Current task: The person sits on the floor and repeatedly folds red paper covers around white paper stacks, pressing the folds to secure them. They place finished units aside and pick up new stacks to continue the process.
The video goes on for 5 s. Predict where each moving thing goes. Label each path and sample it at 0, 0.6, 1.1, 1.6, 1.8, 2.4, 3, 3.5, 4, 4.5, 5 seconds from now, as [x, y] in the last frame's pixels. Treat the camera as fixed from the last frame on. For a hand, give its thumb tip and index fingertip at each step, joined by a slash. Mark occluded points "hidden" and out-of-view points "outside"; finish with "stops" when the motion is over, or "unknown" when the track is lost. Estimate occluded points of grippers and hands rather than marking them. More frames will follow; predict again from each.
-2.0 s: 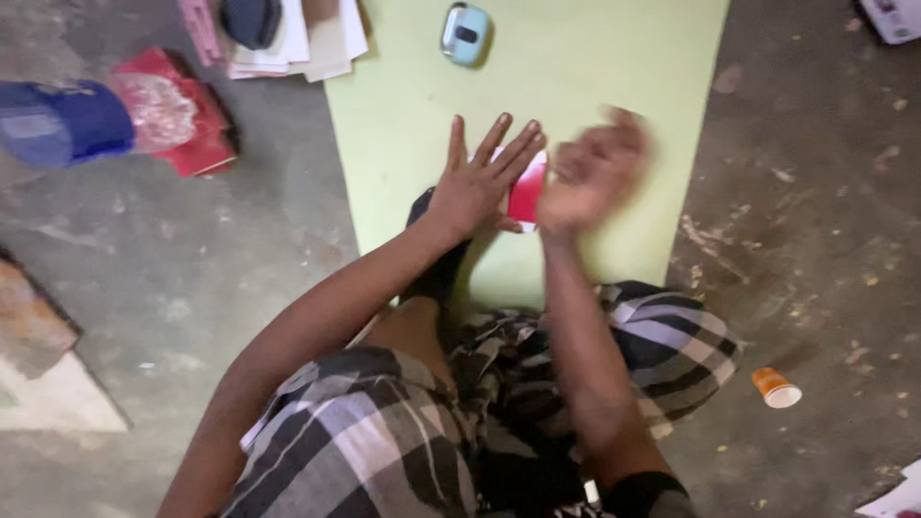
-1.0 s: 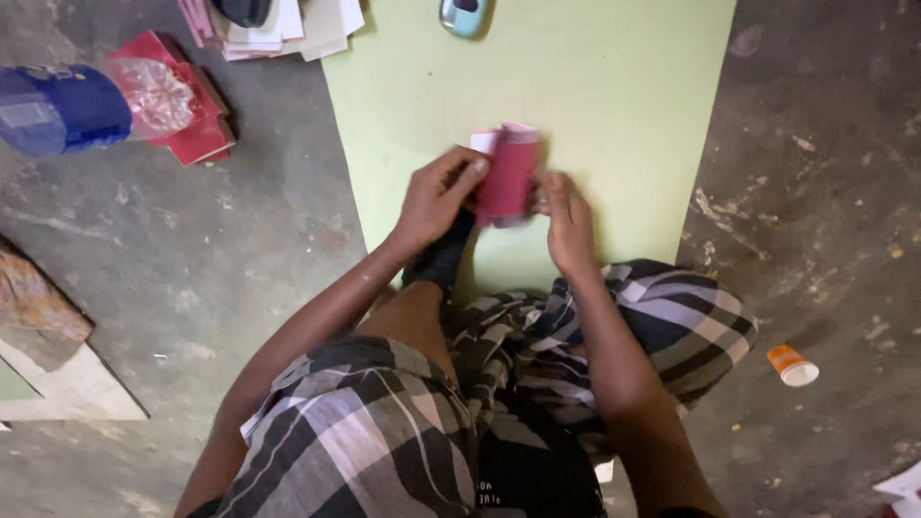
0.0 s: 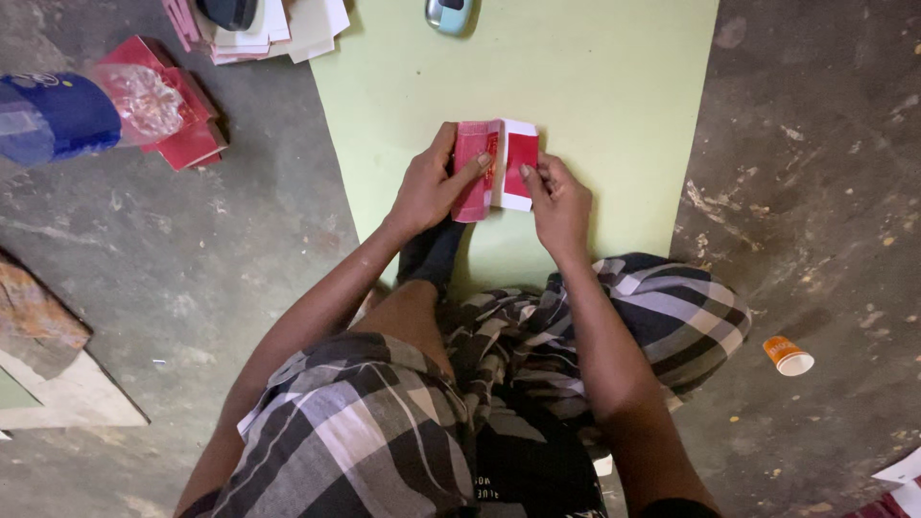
red and white paper stack: [495, 168] [531, 150] outside outside stops
light blue earbud case: [449, 13] [449, 13] outside outside outside outside outside outside outside hidden hidden
black earbud case: [227, 10] [227, 10] [227, 10] [227, 10] [227, 10] outside outside outside outside outside outside
red and white paper stack: hidden hidden hidden hidden hidden hidden [316, 59] [448, 155] [520, 210] [518, 175] [522, 149]
left hand: [486, 158]/[469, 143] [470, 81]/[462, 18] unknown
right hand: [527, 169]/[525, 157] [555, 170]/[572, 149] outside outside [542, 88]/[538, 77] [317, 34]/outside outside [471, 153]/[468, 82] [534, 191]/[551, 157] [526, 167]/[541, 141] [546, 153]/[547, 136]

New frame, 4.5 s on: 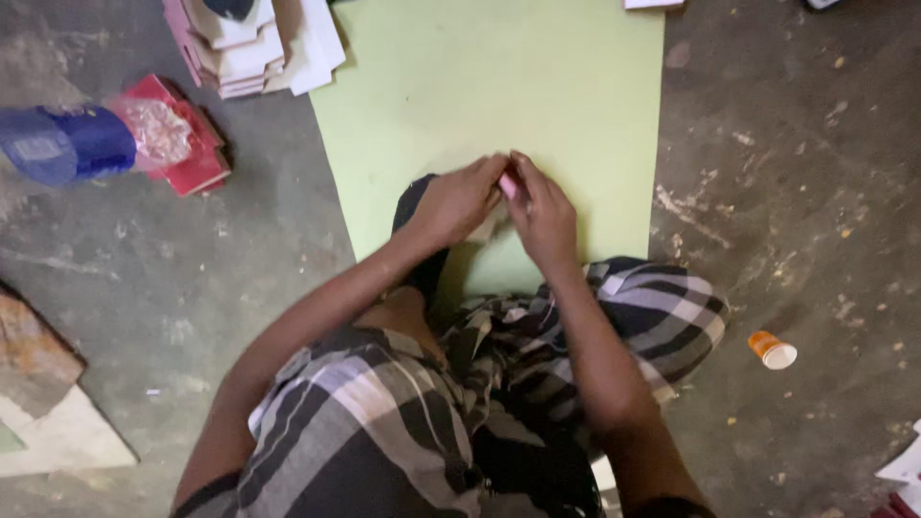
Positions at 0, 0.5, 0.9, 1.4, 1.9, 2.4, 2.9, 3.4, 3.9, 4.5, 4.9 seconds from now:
red and white paper stack: [504, 193] [505, 170] [494, 176] [476, 181] [463, 173] [454, 167] [447, 174] [461, 171] stops
left hand: [502, 188]/[503, 160] [479, 157]/[462, 118] [486, 196]/[502, 168] [466, 181]/[468, 185] [482, 182]/[482, 181] [471, 185]/[475, 179] [460, 188]/[461, 176] stops
right hand: [510, 184]/[523, 160] [529, 172]/[529, 158] [526, 194]/[532, 184] [496, 213]/[495, 201] [493, 220]/[495, 205] [484, 206]/[481, 192] [504, 232]/[504, 214] [498, 184]/[512, 158] [498, 177]/[511, 155] [498, 174]/[511, 149] [490, 179]/[502, 157]

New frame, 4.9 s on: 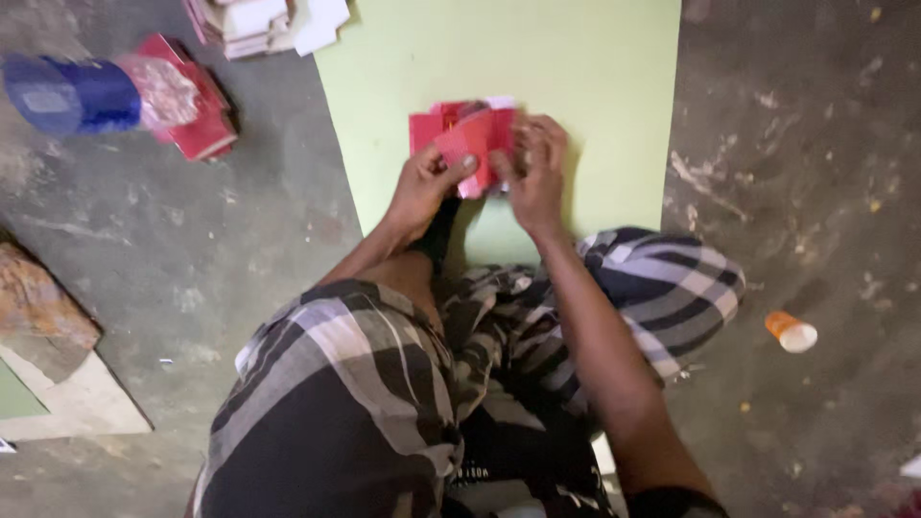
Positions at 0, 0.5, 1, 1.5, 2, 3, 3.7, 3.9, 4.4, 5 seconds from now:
left hand: [472, 160]/[477, 150] [474, 162]/[478, 146] [471, 161]/[477, 150] [474, 162]/[478, 146] [474, 161]/[476, 156] [472, 163]/[467, 171] [474, 164]/[473, 166] [473, 164]/[474, 164] [471, 164]/[478, 160] [471, 162]/[470, 167]

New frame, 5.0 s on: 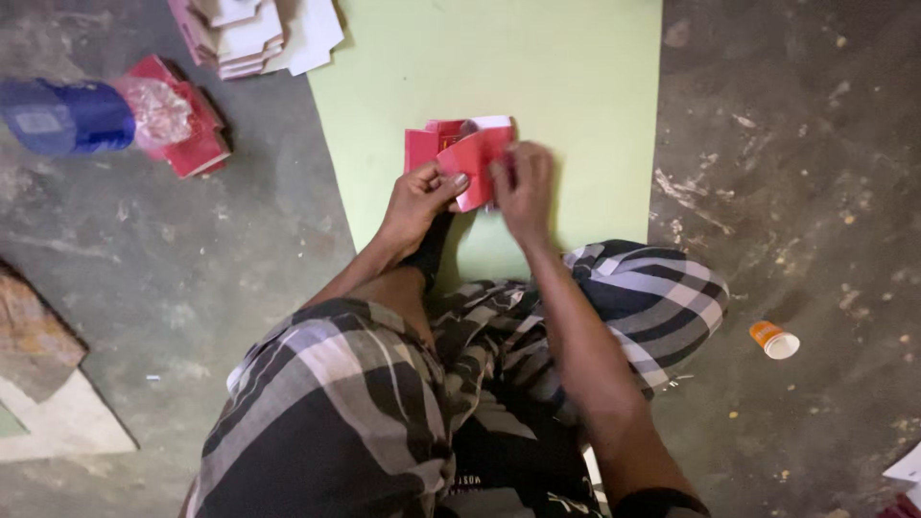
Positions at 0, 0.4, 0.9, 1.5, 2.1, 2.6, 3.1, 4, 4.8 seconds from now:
red and white paper stack: [460, 160] [459, 161] [459, 159] [460, 160] [463, 162] [464, 163] [464, 161] [479, 154] [484, 142]
left hand: [462, 178]/[461, 183] [463, 179]/[465, 182] [463, 178]/[463, 183] [462, 180]/[466, 181] [458, 176]/[462, 176] [461, 180]/[464, 180] [460, 180]/[464, 180] [476, 171]/[482, 171] [478, 149]/[485, 146]
right hand: [494, 167]/[504, 151] [489, 172]/[502, 151] [488, 171]/[497, 154] [498, 164]/[510, 149] [504, 220]/[504, 207] [496, 169]/[505, 152] [488, 172]/[506, 145] [502, 159]/[533, 122] [498, 145]/[525, 97]

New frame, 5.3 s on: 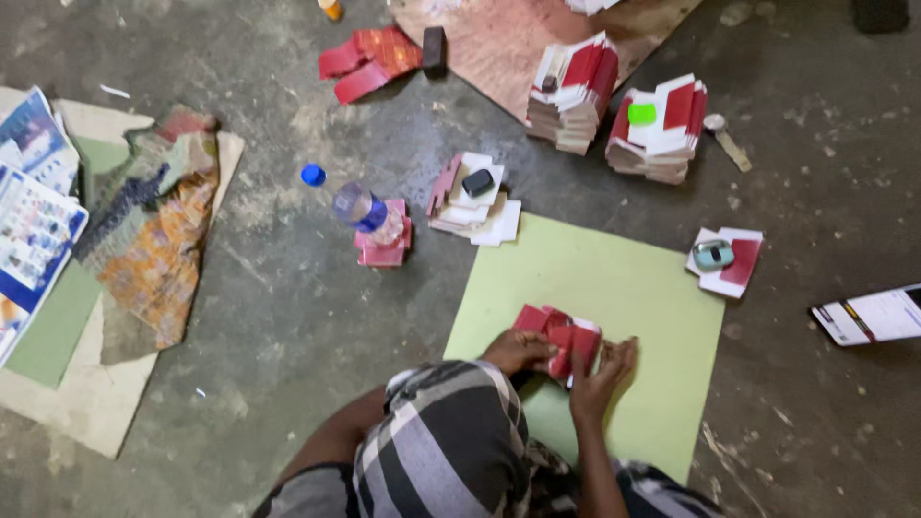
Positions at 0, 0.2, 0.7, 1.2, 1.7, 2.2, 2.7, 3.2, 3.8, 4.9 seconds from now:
red and white paper stack: [560, 341] [557, 341] [556, 342] [540, 350] [557, 363] [557, 355] [544, 364] [550, 361] stops
left hand: [556, 348]/[561, 348] [557, 349]/[560, 350] [551, 350]/[555, 350] [534, 359]/[536, 361] [551, 347]/[550, 313] [542, 365]/[547, 369] [522, 363]/[530, 357] [528, 365]/[535, 360] stops
right hand: [570, 352]/[610, 333] [570, 351]/[618, 333] [567, 351]/[617, 332] [556, 360]/[594, 347] [568, 389]/[576, 371] [537, 388]/[543, 375] [528, 443]/[532, 432] [561, 373]/[597, 353] [552, 371]/[613, 352] [551, 370]/[617, 353]

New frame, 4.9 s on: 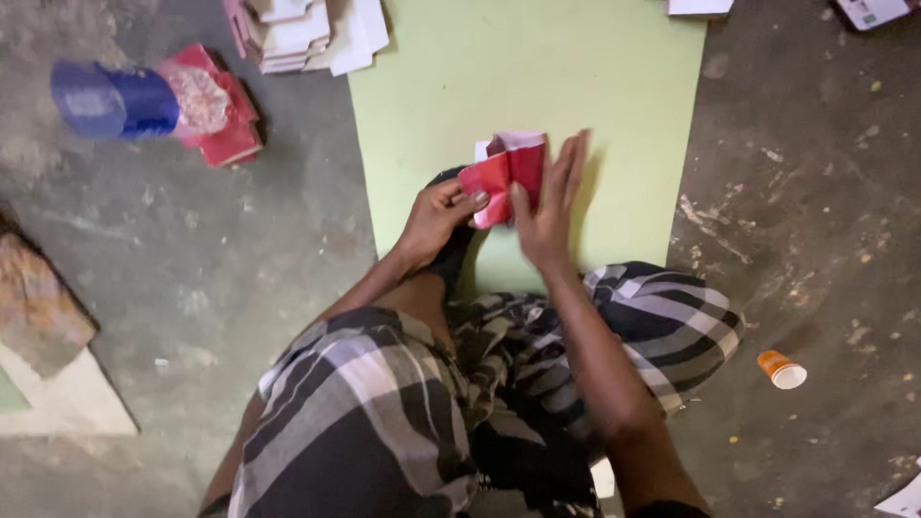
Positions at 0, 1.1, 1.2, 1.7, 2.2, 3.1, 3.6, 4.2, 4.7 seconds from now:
left hand: [482, 197]/[492, 188] [483, 198]/[488, 197] [483, 198]/[489, 195] [482, 198]/[492, 190] [479, 197]/[489, 195] [474, 201]/[481, 196] stops

